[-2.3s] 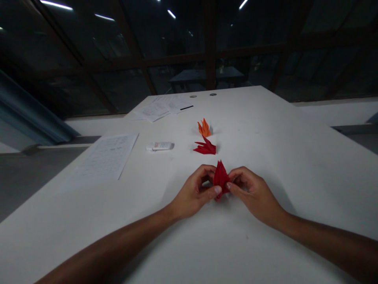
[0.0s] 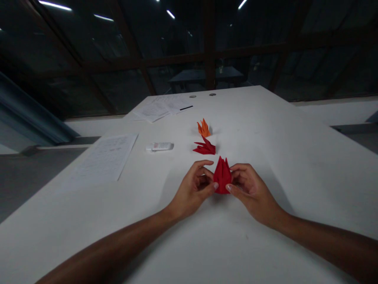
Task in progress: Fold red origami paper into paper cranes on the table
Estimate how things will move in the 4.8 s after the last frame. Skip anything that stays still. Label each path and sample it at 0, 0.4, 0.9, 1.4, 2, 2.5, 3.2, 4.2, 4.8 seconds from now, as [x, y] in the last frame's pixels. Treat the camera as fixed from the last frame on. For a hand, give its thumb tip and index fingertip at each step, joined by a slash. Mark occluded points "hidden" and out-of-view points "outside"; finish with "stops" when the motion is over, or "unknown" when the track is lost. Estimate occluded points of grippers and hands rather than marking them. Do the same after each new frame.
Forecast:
red paper crane: [223, 178] [222, 178] [223, 180] [224, 182] [224, 183] [225, 184] [226, 188] [217, 171] [217, 165]
left hand: [220, 185]/[214, 166] [219, 186]/[216, 173] [216, 185]/[217, 180] [217, 187]/[219, 183] [216, 187]/[220, 183] [217, 189]/[221, 185] [219, 188]/[220, 180] [199, 166]/[198, 172] [198, 166]/[196, 172]
right hand: [228, 185]/[230, 171] [227, 184]/[228, 183] [234, 181]/[231, 178] [239, 177]/[226, 173] [240, 182]/[233, 181] [238, 185]/[235, 184] [233, 177]/[230, 176] [238, 170]/[239, 169] [242, 164]/[245, 163]

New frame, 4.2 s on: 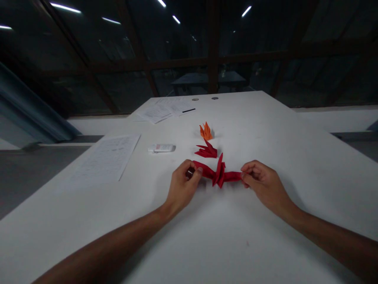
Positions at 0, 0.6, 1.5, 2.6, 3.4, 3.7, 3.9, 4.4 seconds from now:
red paper crane: [207, 151] [207, 151] [207, 151] [207, 151] [207, 151] [206, 150] [213, 147] [237, 153]
left hand: [202, 169]/[201, 175] [200, 169]/[198, 175] [204, 171]/[203, 174] [199, 165]/[198, 167] [196, 163]/[195, 166] [195, 162]/[194, 166] [196, 163]/[195, 166] [204, 180]/[202, 174]
right hand: [240, 175]/[242, 173] [244, 168]/[247, 168] [243, 170]/[244, 167] [246, 164]/[244, 166] [224, 150]/[224, 146] [211, 153]/[213, 148] [219, 148]/[221, 149] [242, 161]/[240, 165]

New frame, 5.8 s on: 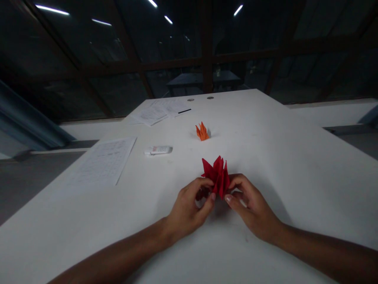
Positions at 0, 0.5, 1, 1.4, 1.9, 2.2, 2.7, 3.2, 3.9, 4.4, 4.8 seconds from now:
red paper crane: [220, 180] [220, 187] [221, 189] [221, 190] [216, 185] [219, 184] [217, 187] [215, 187] [216, 185] [216, 186] [217, 181]
left hand: [212, 196]/[214, 189] [214, 198]/[217, 185] [215, 194]/[217, 194] [217, 200]/[217, 191] [218, 197]/[209, 184] [220, 200]/[208, 169] [223, 210]/[215, 173] [222, 203]/[213, 174] [220, 201]/[211, 174] [221, 203]/[210, 172] [217, 194]/[201, 164]
right hand: [227, 195]/[227, 191] [227, 194]/[229, 190] [227, 197]/[234, 200] [227, 191]/[229, 192] [221, 199]/[221, 198] [225, 194]/[223, 194] [224, 195]/[222, 195] [224, 194]/[221, 190] [224, 193]/[222, 190] [229, 190]/[225, 194] [227, 192]/[228, 191]

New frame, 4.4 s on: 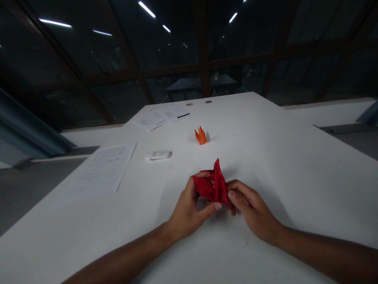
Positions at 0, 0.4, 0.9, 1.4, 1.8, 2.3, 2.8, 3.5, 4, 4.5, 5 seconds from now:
left hand: [220, 206]/[209, 176] [216, 198]/[200, 168] [214, 198]/[204, 171] [216, 199]/[205, 176] [216, 197]/[206, 173] [217, 199]/[208, 189] [222, 208]/[217, 198] [215, 199]/[213, 189] [214, 198]/[209, 202] [215, 198]/[214, 202] [214, 198]/[213, 201]
right hand: [228, 193]/[224, 197] [226, 196]/[227, 195] [229, 193]/[229, 188] [226, 195]/[224, 196] [222, 204]/[225, 203] [221, 204]/[225, 204] [224, 198]/[223, 201] [224, 200]/[225, 200] stops

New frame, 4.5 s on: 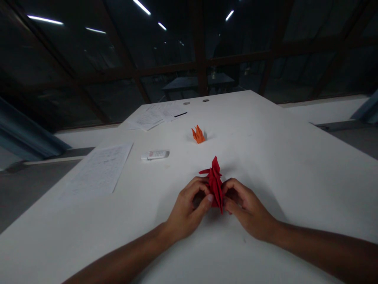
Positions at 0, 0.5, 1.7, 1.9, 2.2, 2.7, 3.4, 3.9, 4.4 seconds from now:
left hand: [212, 196]/[212, 200] [211, 197]/[210, 200] [211, 195]/[210, 199] [209, 194]/[210, 198] [209, 193]/[210, 198] [210, 193]/[210, 198] [209, 193]/[210, 193] stops

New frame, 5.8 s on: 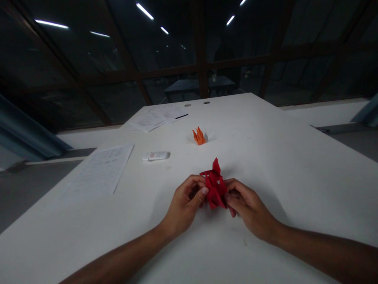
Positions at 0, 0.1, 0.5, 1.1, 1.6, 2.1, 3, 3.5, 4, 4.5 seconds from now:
red paper crane: [216, 192] [218, 188] [223, 185] [214, 189] [215, 190] [216, 191] [216, 191] [217, 192] [218, 197] [212, 193]
left hand: [209, 188]/[207, 187] [206, 187]/[204, 186] [210, 201]/[207, 182] [214, 196]/[208, 178] [217, 203]/[212, 178] [222, 210]/[213, 182] [219, 208]/[213, 179] [214, 202]/[212, 180] [215, 213]/[219, 191] [212, 199]/[211, 198]
right hand: [224, 194]/[223, 197] [226, 189]/[227, 195] [229, 184]/[230, 191] [221, 197]/[224, 196] [223, 195]/[224, 198] [217, 205]/[221, 201] [223, 196]/[224, 198] [222, 201]/[220, 188] [223, 204]/[222, 202] [225, 199]/[223, 204]

